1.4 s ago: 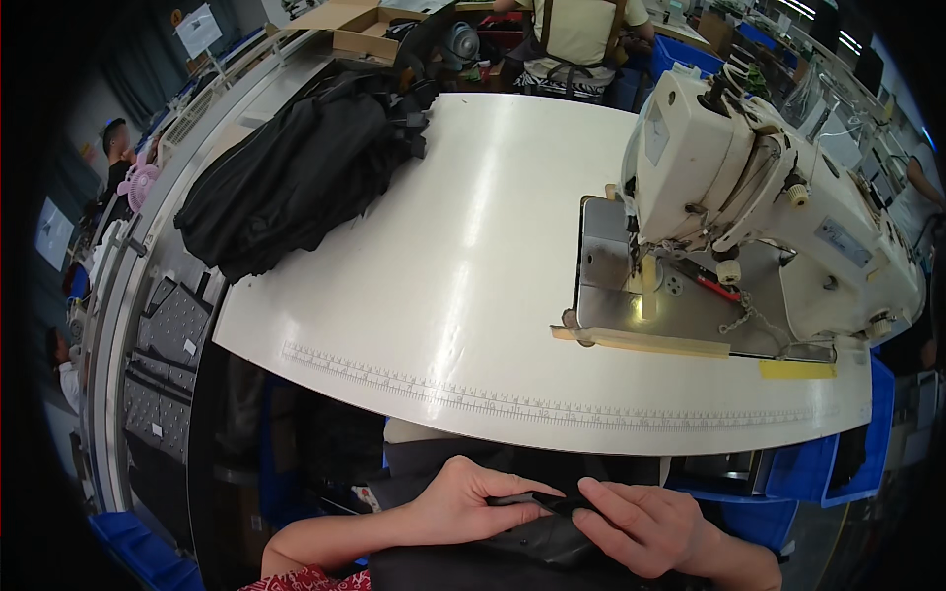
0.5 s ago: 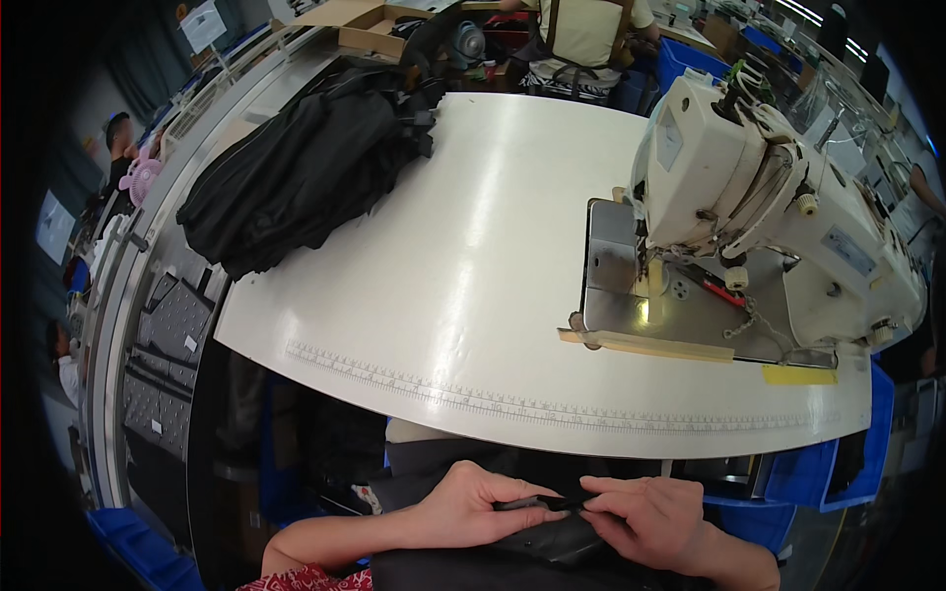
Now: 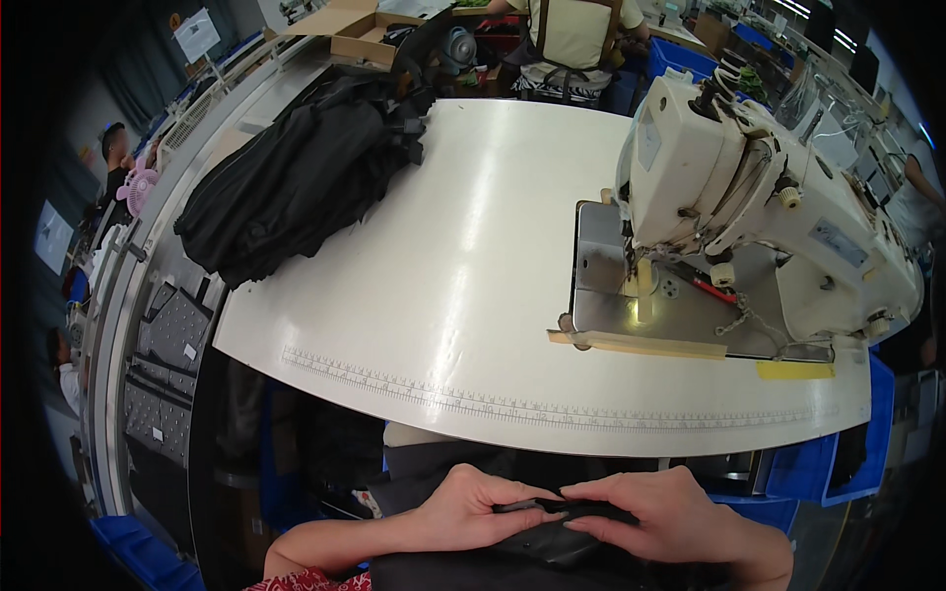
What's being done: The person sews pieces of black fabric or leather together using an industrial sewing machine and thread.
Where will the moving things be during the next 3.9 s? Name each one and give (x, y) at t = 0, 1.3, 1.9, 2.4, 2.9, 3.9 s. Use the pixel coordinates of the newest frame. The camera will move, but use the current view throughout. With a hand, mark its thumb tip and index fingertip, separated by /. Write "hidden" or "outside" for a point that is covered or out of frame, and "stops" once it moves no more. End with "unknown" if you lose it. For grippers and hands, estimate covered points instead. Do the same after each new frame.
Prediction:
black and grey studded fabric panel: (541, 538) (522, 342) (534, 337) (525, 291) (526, 291) (528, 280)
left hand: (546, 516)/(562, 496) (604, 280)/(597, 267) (613, 292)/(612, 280) (588, 312)/(611, 291) (596, 313)/(619, 292) (597, 310)/(626, 286)
right hand: (582, 518)/(587, 490) (618, 321)/(611, 346) (618, 311)/(617, 335) (620, 309)/(617, 336) (621, 312)/(624, 341) (618, 314)/(626, 348)

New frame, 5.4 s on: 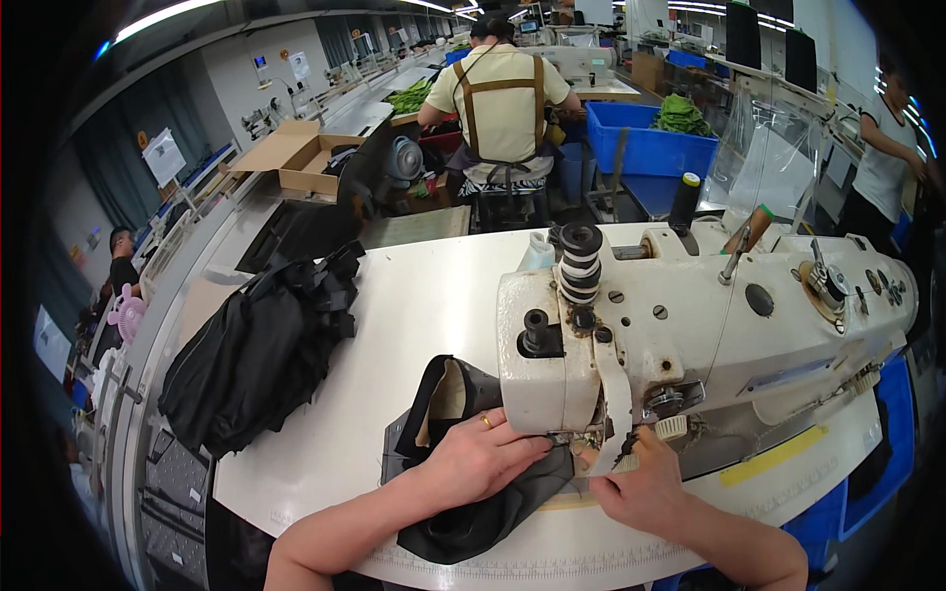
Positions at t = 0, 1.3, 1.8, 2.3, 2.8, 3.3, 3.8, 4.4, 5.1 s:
black and grey studded fabric panel: (466, 451) (461, 453) (456, 460) (458, 462) (466, 445) (465, 430) (468, 406) (465, 417) (460, 412)
left hand: (535, 461)/(545, 445) (531, 460)/(548, 445) (513, 468)/(536, 452) (524, 463)/(543, 451) (530, 458)/(551, 445) (529, 439)/(549, 427) (534, 537)/(531, 511) (551, 587)/(550, 566) (541, 481)/(555, 458)
right hand: (600, 477)/(587, 459) (586, 482)/(570, 463) (595, 483)/(573, 463) (596, 481)/(594, 474) (604, 467)/(577, 449) (605, 463)/(577, 443) (589, 468)/(568, 456) stops

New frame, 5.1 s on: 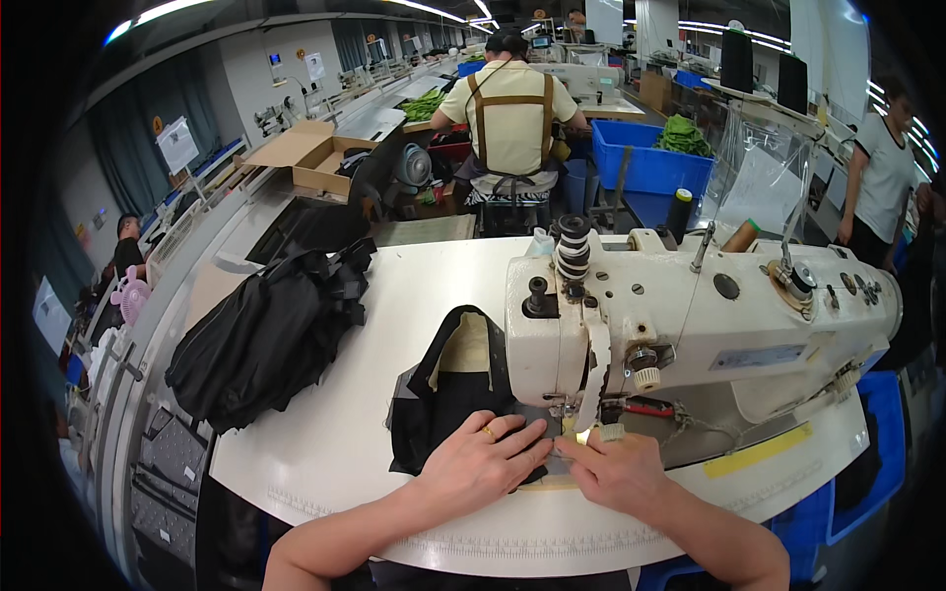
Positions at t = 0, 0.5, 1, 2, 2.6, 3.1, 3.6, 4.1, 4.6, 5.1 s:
black and grey studded fabric panel: (461, 396) (462, 394) (457, 389) (458, 378) (459, 383) (461, 416) (399, 350) (438, 426) (457, 419) (464, 420)
left hand: (534, 464)/(548, 443) (536, 462)/(549, 442) (520, 468)/(547, 433) (527, 445)/(543, 419) (524, 448)/(542, 427) (497, 382)/(506, 330) (432, 428)/(439, 413) (513, 479)/(530, 446) (532, 451)/(544, 416) (275, 317)/(261, 303)
right hand: (584, 461)/(565, 445) (592, 448)/(585, 423) (589, 459)/(565, 439) (594, 455)/(600, 444) (580, 477)/(554, 461) (548, 497)/(522, 473) (556, 488)/(530, 467) (556, 502)/(531, 483) (570, 482)/(557, 456) (567, 492)/(561, 487)

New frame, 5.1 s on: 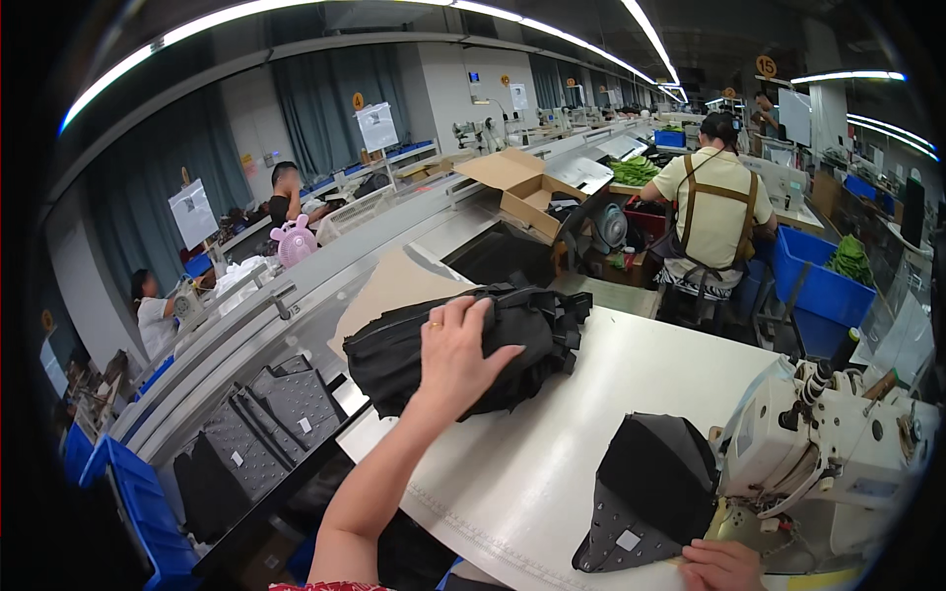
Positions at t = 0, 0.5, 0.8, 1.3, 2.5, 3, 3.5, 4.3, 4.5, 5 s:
black and grey studded fabric panel: (653, 491) (653, 491) (653, 491) (653, 491) (653, 491) (653, 491) (641, 486) (656, 512) (659, 515) (652, 520)
black fabric piece with zipper strip: (458, 340) (372, 319) (539, 545) (556, 584) (511, 587) outside (528, 449) (610, 462) (589, 464) (607, 468)
left hand: (502, 340)/(492, 322) (336, 309)/(350, 313) (521, 511)/(539, 506) (525, 543)/(535, 543) (468, 527)/(478, 535) outside/(554, 566) (567, 444)/(581, 448) (660, 462)/(675, 452) (652, 506)/(679, 495) (659, 524)/(695, 517)
right hand: (692, 571)/(693, 565) (667, 585)/(666, 575) (578, 581)/(598, 538) outside/(601, 566) (552, 588)/(559, 573) outside/(573, 588) (591, 579)/(618, 526) outside/(634, 557) stops

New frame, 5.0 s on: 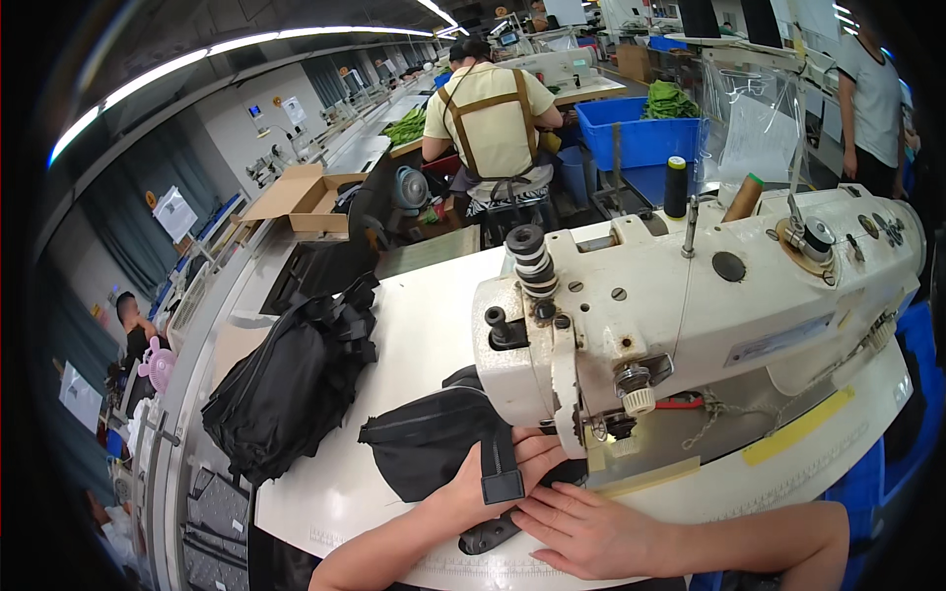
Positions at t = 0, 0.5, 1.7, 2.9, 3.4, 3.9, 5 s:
black and grey studded fabric panel: (525, 465) (520, 491) (516, 449) (516, 457) (517, 453) (516, 442) (518, 429)
black fabric piece with zipper strip: (436, 440) (439, 447) (447, 431) (442, 426) (441, 426) (444, 423) (449, 404)
left hand: (536, 466)/(567, 444) (540, 477)/(570, 446) (549, 462)/(572, 438) (554, 442)/(574, 423) (551, 453)/(568, 435) (549, 454)/(570, 429) (549, 434)/(564, 414)
right hand: (540, 554)/(524, 517) (584, 524)/(569, 505) (612, 467)/(592, 445) (608, 463)/(592, 439) (607, 471)/(589, 445) (613, 469)/(595, 447) (603, 462)/(589, 443)

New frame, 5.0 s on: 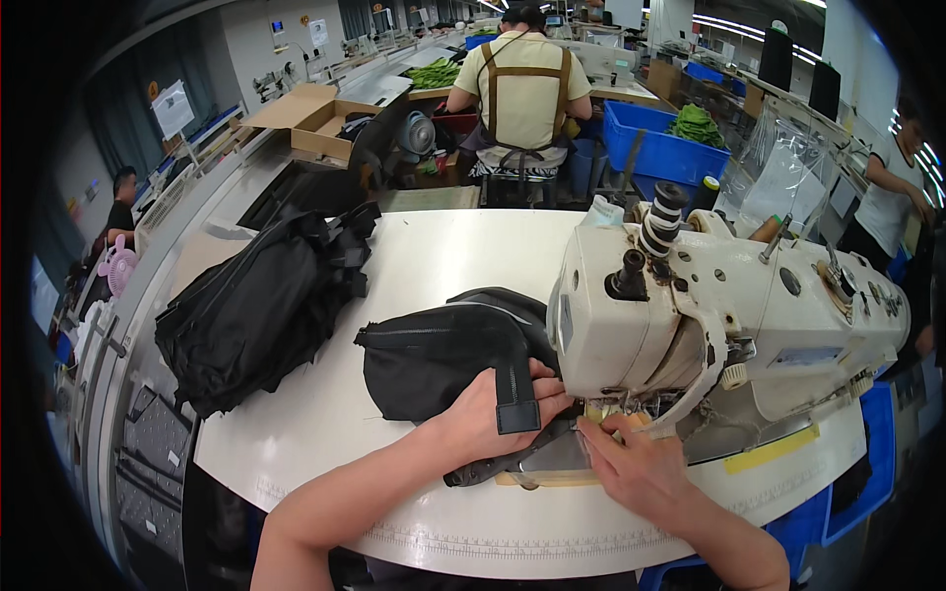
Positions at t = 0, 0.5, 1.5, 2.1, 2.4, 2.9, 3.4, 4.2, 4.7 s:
black and grey studded fabric panel: (517, 399) (514, 390) (460, 469) (460, 469) (460, 469) (460, 469) (460, 469) (460, 469) (446, 474)
black fabric piece with zipper strip: (446, 359) (458, 363) (442, 500) outside outside outside outside outside (469, 566)
left hand: (548, 410)/(567, 392) (552, 413)/(574, 396) (366, 511)/(381, 477) (435, 547)/(443, 500) (432, 552)/(419, 482) (377, 553)/(364, 494) (401, 564)/(414, 544) outside/(466, 572) (440, 524)/(446, 500)
right hand: (595, 448)/(587, 426) (605, 447)/(594, 432) (513, 501)/(495, 485) (492, 585)/(482, 552) outside/(493, 559) outside outside outside (465, 475)/(468, 450)

